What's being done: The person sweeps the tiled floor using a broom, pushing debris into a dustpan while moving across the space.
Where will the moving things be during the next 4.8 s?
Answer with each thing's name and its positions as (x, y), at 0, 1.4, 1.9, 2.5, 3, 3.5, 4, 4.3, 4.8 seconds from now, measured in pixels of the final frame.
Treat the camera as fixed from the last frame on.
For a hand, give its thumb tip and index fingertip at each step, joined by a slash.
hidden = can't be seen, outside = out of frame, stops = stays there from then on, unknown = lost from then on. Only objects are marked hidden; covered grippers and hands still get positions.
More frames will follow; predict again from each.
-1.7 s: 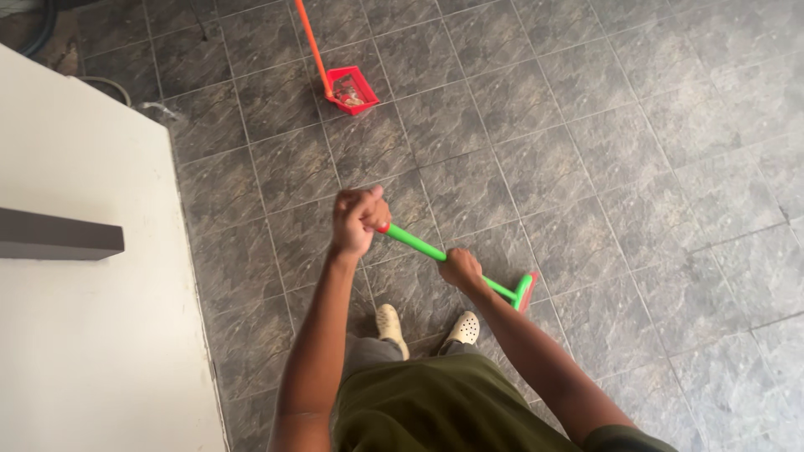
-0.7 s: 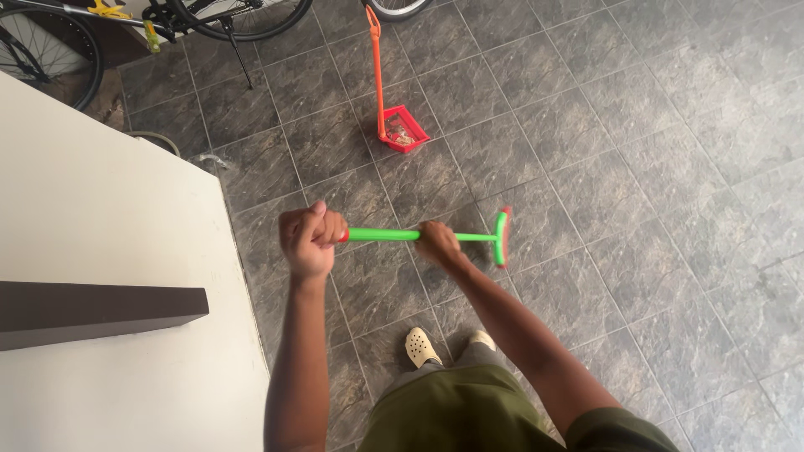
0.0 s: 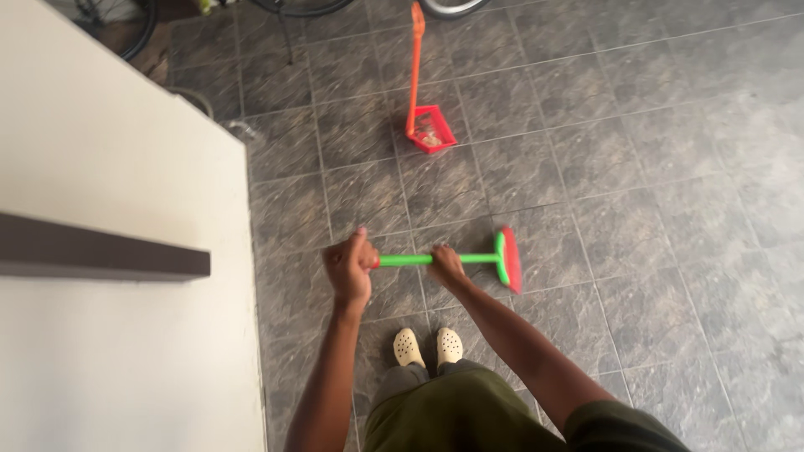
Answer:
green broom with red bristles: (435, 260) (351, 388) (421, 287) (404, 287) (401, 246) (440, 210) (519, 214) (557, 223) (485, 141)
left hand: (359, 230)/(354, 267) outside (386, 369)/(406, 385) (346, 396)/(370, 417) (358, 295)/(371, 302) (387, 260)/(404, 280) (431, 190)/(433, 207) (501, 159)/(494, 185) (458, 81)/(444, 113)
right hand: (430, 260)/(430, 259) (356, 365)/(357, 360) (410, 282)/(413, 279) (392, 284)/(395, 276) (394, 254)/(401, 248) (440, 214)/(442, 212) (505, 224)/(511, 224) (531, 231)/(543, 235) (465, 157)/(466, 157)

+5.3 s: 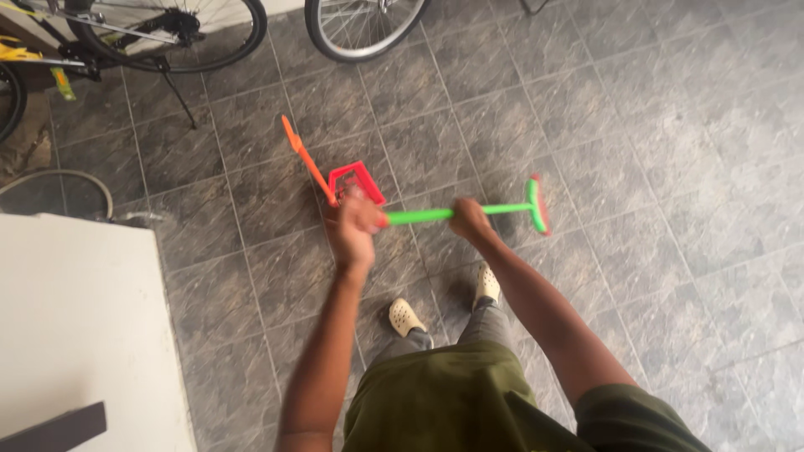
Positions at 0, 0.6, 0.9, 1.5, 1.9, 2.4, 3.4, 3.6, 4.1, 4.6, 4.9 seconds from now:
green broom with red bristles: (450, 213) (483, 194) (433, 166) (551, 161) (449, 187) (371, 222) (341, 248) (353, 241) (424, 194) (362, 220) (362, 198)
left hand: (351, 194)/(355, 217) (404, 158)/(417, 196) (344, 139)/(364, 175) (491, 155)/(494, 186) (376, 192)/(393, 224) (250, 285)/(287, 305) (224, 321)/(253, 340) (253, 327)/(276, 343) (373, 216)/(386, 239) (284, 244)/(300, 277) (275, 199)/(289, 236)
right hand: (451, 213)/(454, 213) (476, 205)/(474, 200) (424, 182)/(421, 182) (535, 173)/(537, 168) (439, 198)/(443, 195) (372, 219)/(371, 208) (352, 245)/(355, 241) (362, 240)/(368, 238) (427, 200)/(428, 194) (376, 220)/(378, 215) (375, 209)/(378, 195)

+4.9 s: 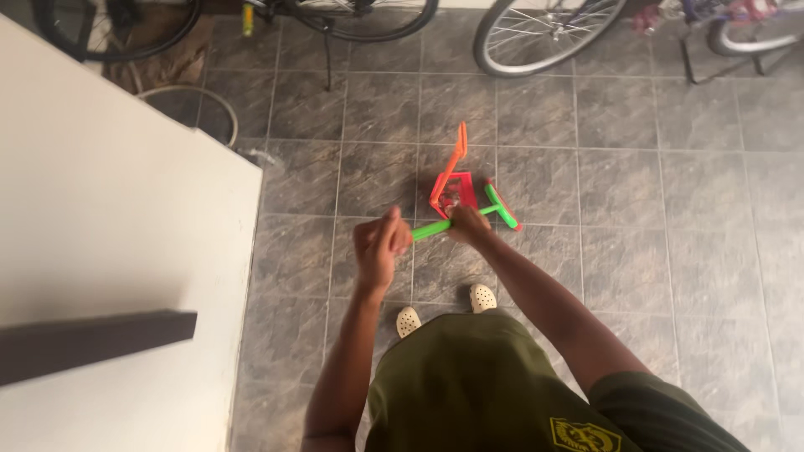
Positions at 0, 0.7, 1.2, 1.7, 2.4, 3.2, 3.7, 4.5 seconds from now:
green broom with red bristles: (448, 225) (537, 146) (584, 116) (579, 113) (565, 114) (636, 136) (717, 141) outside
red dustpan with orange handle: (452, 192) (452, 192) (458, 184) (459, 189) (448, 176) (439, 142) (497, 152) (639, 132)
left hand: (391, 211)/(390, 248) (534, 96)/(541, 86) (454, 153)/(420, 141) (451, 157)/(427, 160) (411, 117)/(408, 137) (419, 81)/(411, 81) (477, 69)/(462, 91) (616, 50)/(597, 74)
right hand: (446, 233)/(452, 221) (530, 123)/(526, 133) (590, 84)/(582, 89) (586, 83)/(577, 87) (566, 88)/(563, 86) (683, 83)/(660, 91) (760, 95)/(722, 112) outside

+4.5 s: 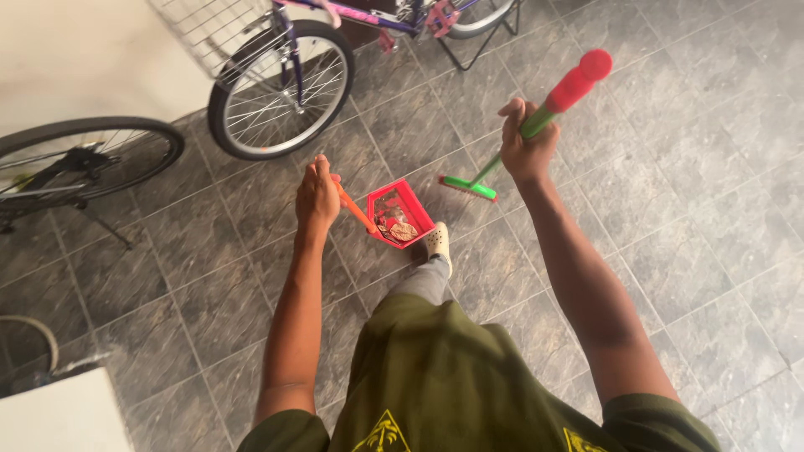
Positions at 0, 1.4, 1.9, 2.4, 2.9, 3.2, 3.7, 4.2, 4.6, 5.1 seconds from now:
green broom with red bristles: (518, 142) (545, 90) (526, 96) (555, 86) (585, 81) (592, 75) (625, 71) (564, 122) (571, 143) (641, 103)
red dustpan with orange handle: (393, 213) (448, 136) (452, 137) (456, 137) (476, 145) stops
left hand: (319, 158)/(329, 170) (416, 120)/(405, 117) (426, 113)/(408, 115) (427, 117)/(412, 116) (450, 81)/(432, 76) (582, 26)/(579, 23) (634, 25)/(632, 46) (537, 99)/(541, 134) (595, 123)/(591, 155) (634, 115)/(636, 127)
right hand: (518, 106)/(505, 117) (512, 105)/(520, 70) (488, 112)/(493, 102) (523, 99)/(528, 92) (553, 93)/(557, 84) (563, 83)/(569, 77) (575, 82)/(579, 74) (518, 141)/(519, 129) (533, 156)/(529, 154) (603, 119)/(605, 118)

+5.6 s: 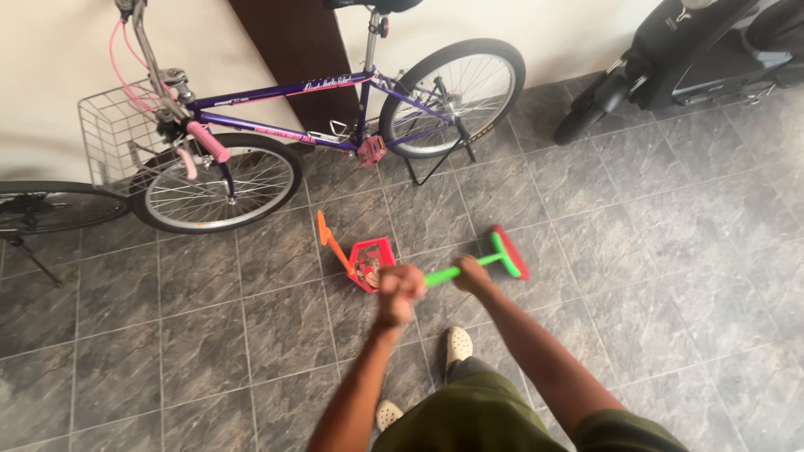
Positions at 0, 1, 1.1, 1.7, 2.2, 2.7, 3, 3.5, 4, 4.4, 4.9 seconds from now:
green broom with red bristles: (460, 270) (466, 295) (440, 287) (470, 272) (459, 287) (423, 263) (510, 257) (460, 260) (433, 234) (513, 211) (421, 224)
left hand: (413, 273)/(418, 287) (424, 298)/(405, 326) (389, 292)/(374, 323) (415, 287)/(404, 310) (415, 282)/(402, 310) (356, 276)/(356, 293) (442, 257)/(452, 269) (408, 263)/(412, 278) (371, 248)/(381, 272) (481, 223)/(478, 250) (365, 218)/(371, 240)
right hand: (450, 272)/(447, 268) (463, 294)/(464, 287) (435, 286)/(435, 280) (466, 271)/(467, 268) (452, 286)/(447, 272) (424, 262)/(428, 262) (500, 258)/(509, 259) (449, 265)/(447, 262) (428, 243)/(424, 242) (497, 218)/(498, 211) (405, 235)/(408, 236)

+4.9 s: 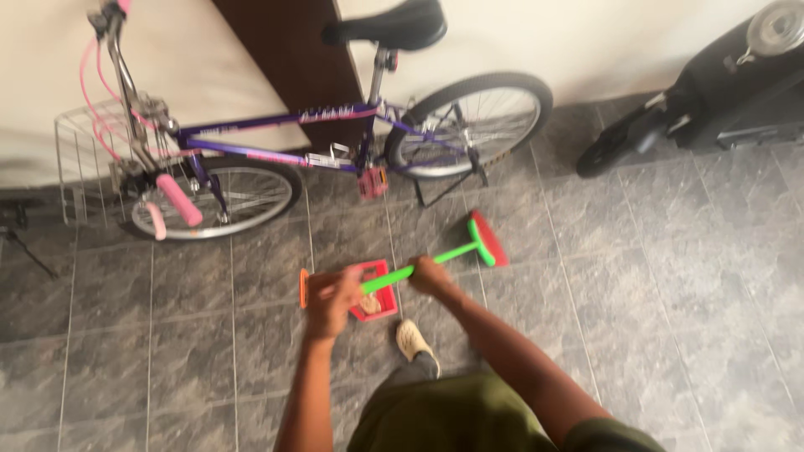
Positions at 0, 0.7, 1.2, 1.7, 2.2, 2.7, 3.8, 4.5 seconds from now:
green broom with red bristles: (417, 269) (530, 235) (457, 271) (453, 310) (516, 323) (400, 312) (367, 320) (393, 350)
left hand: (351, 274)/(356, 297) (493, 266)/(490, 292) (438, 305)/(434, 339) (406, 354)/(410, 380) (483, 337)/(477, 361) (350, 343)/(356, 375) (260, 370)/(271, 393) (326, 376)/(323, 401)
right hand: (402, 269)/(406, 269) (513, 248)/(506, 242) (440, 283)/(429, 278) (449, 300)/(449, 298) (505, 319)/(498, 310) (400, 301)/(398, 289) (376, 308)/(375, 308) (395, 338)/(394, 333)

